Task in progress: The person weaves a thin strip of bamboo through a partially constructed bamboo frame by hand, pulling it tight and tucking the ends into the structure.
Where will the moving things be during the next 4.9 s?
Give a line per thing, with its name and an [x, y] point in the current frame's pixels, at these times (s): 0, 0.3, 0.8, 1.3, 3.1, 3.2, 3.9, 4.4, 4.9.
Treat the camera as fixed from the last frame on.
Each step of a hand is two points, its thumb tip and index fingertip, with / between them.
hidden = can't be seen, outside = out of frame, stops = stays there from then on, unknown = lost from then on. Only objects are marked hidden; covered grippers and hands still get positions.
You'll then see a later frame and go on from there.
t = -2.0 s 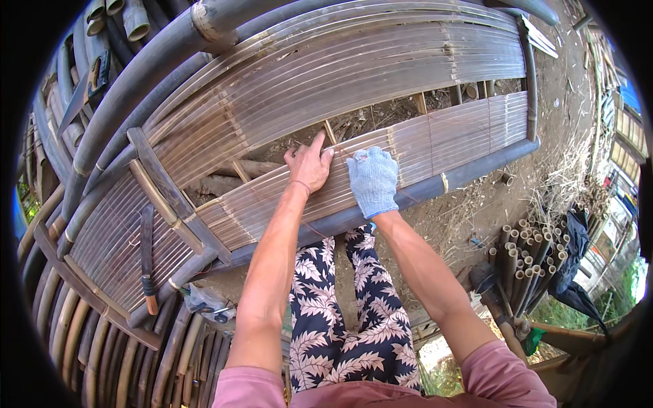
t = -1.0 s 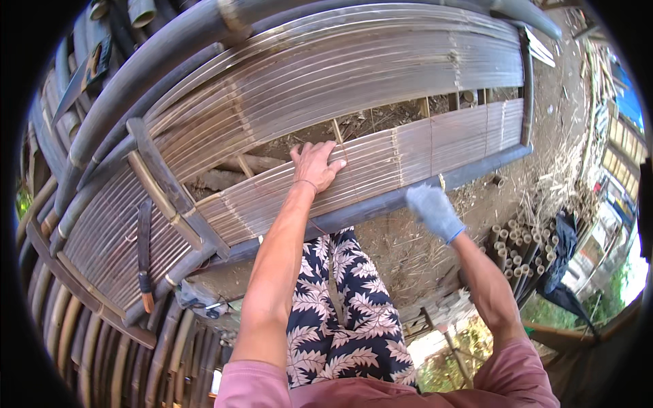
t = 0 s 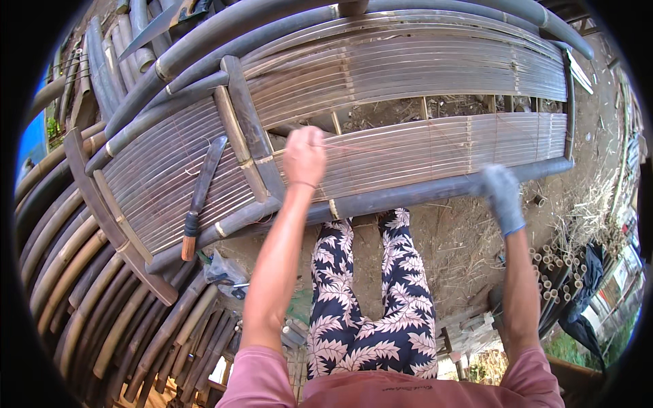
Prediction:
thin reddish binding cord: [367, 150] [346, 139] [346, 141] [406, 194] [419, 192] [417, 193] [363, 153] [362, 158] [381, 172]
left hand: [327, 136]/[325, 134] [323, 140]/[326, 135] [337, 143]/[337, 146] [326, 122]/[325, 123] [338, 144]/[336, 139] [334, 145]/[332, 138] [323, 142]/[327, 137] [335, 138]/[332, 146] [376, 170]/[377, 168]
right hand: [476, 178]/[475, 170] [405, 123]/[406, 124] [347, 144]/[342, 132] [495, 289]/[492, 291] [503, 218]/[502, 223] [513, 222]/[512, 226] [399, 181]/[397, 172] [395, 175]/[392, 167] [388, 181]/[385, 172]

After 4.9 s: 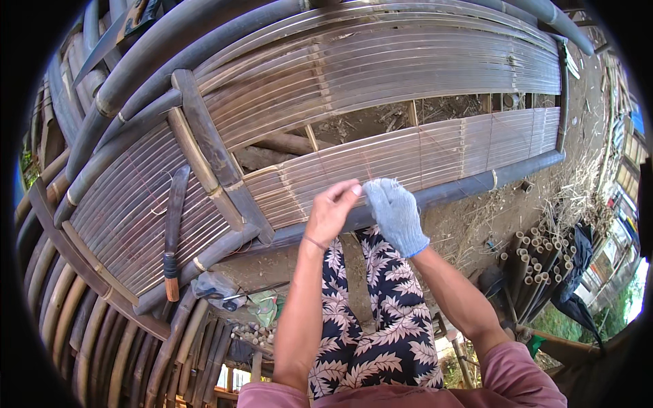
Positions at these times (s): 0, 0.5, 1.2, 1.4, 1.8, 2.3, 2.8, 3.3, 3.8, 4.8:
thin reddish binding cord: [362, 185] [323, 204] [327, 154] [325, 161] [308, 159] [325, 141] [330, 146] [328, 146] [322, 150] [318, 147]
left hand: [357, 188]/[357, 184] [299, 192]/[307, 188] [308, 134]/[314, 135] [290, 131]/[297, 127] [289, 166]/[295, 162] [323, 144]/[324, 138] [325, 150]/[327, 149] [322, 149]/[325, 145] [314, 149]/[315, 142] [317, 158]/[316, 148]
right hand: [371, 199]/[367, 189] [364, 207]/[346, 218] [332, 146]/[340, 146] [333, 147]/[339, 145] [324, 152]/[334, 149] [327, 144]/[334, 139] [339, 153]/[324, 110] [338, 137]/[337, 128] [328, 157]/[333, 148] [319, 151]/[323, 149]

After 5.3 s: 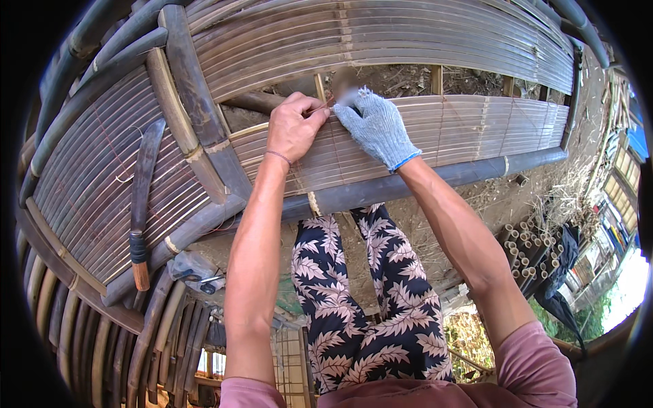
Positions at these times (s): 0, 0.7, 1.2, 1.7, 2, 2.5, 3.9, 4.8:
thin reddish binding cord: [331, 106] [327, 111] [331, 102] [331, 102] [331, 99] [322, 102] [319, 108] [326, 122]
left hand: [327, 111]/[323, 108] [319, 109]/[317, 107] [327, 113]/[325, 110] [329, 104]/[324, 102] [325, 108]/[318, 104] [316, 111]/[311, 110] [316, 109]/[311, 105] [324, 126]/[322, 121]
right hand: [339, 109]/[342, 103] [335, 106]/[341, 102] [337, 110]/[337, 102] [334, 108]/[334, 107] [337, 108]/[336, 107] [333, 115]/[329, 100] [327, 113]/[326, 108] [353, 147]/[330, 104]

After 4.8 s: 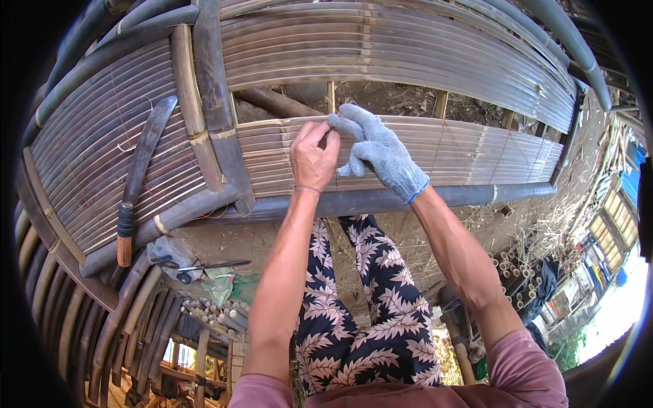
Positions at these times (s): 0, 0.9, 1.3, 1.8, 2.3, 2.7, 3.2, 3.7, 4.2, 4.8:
thin reddish binding cord: [338, 128] [341, 140] [341, 132] [335, 122] [337, 132] [347, 132] [344, 126] [340, 128] [337, 132] [414, 170]
left hand: [334, 131]/[333, 126] [332, 140]/[339, 137] [333, 135]/[332, 132] [327, 129]/[326, 123] [330, 135]/[332, 134] [327, 137]/[329, 140] [340, 131]/[338, 128] [335, 129]/[331, 122] [328, 134]/[328, 134] [373, 160]/[382, 136]
right hand: [360, 155]/[344, 111] [346, 144]/[350, 130] [364, 115]/[355, 99] [339, 132]/[342, 128] [350, 140]/[346, 122] [365, 131]/[371, 135] [352, 125]/[348, 114] [345, 133]/[348, 125] [351, 128]/[354, 122] [455, 238]/[457, 211]

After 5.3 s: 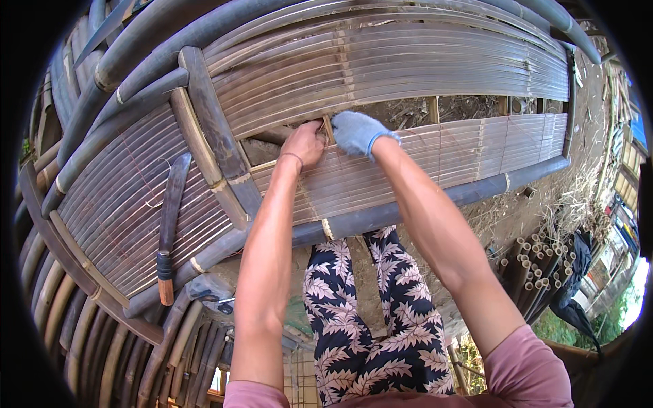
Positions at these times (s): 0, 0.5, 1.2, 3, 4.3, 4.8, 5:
thin reddish binding cord: [330, 138] [353, 187] [339, 157] [355, 180] hidden hidden hidden
long thin bamboo slat: hidden hidden hidden hidden [444, 102] [453, 116] [457, 113]
left hand: [321, 135]/[321, 131] [321, 162]/[325, 156] [322, 155]/[318, 152] [321, 160]/[313, 150] [266, 156]/[253, 133] [275, 152]/[267, 150] [274, 149]/[265, 153]
right hand: [334, 131]/[333, 133] [386, 229]/[382, 225] [360, 178]/[378, 154] [402, 211]/[398, 207] [446, 95]/[438, 97] [446, 108]/[438, 116] [465, 105]/[465, 108]

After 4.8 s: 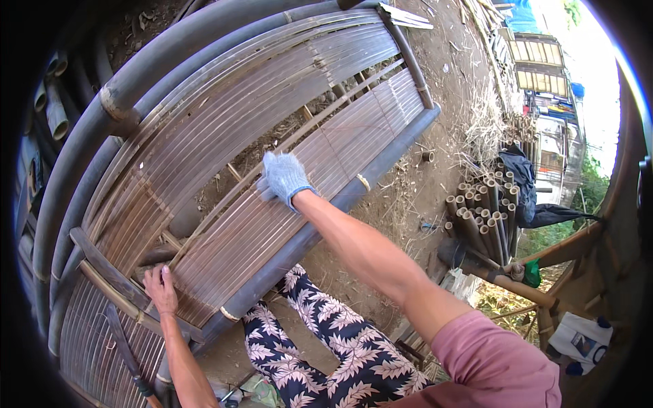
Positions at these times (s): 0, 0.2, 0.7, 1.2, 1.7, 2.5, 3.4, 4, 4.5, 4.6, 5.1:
thin reddish binding cord: hidden hidden hidden hidden [190, 239] [194, 268] [195, 247] [201, 245] [224, 260] [246, 280] hidden
thin reddish binding cord: [280, 199] [280, 199] [280, 199] [280, 199] [280, 199] [280, 199] [280, 199] [280, 199] [280, 199] [280, 199] [275, 218]
long thin bamboo slat: [267, 163] [264, 162] [259, 179] [232, 199] [239, 189] stops
left hand: [164, 269]/[161, 268] [163, 266]/[161, 271] [167, 272]/[164, 270] [207, 245]/[190, 236] [177, 247]/[178, 236] [194, 272]/[198, 272] [188, 251]/[187, 249] [190, 254]/[191, 251] [185, 255]/[183, 252] [186, 255]/[180, 247] [287, 218]/[294, 192]
right hand: [262, 159]/[261, 169] [269, 148]/[273, 150] [272, 150]/[278, 155] [406, 184]/[412, 188] [210, 205]/[216, 207] [220, 286]/[215, 279] [203, 250]/[208, 240] [242, 237]/[240, 229] [291, 278]/[289, 273] [340, 274]/[343, 266] [314, 241]/[314, 233]

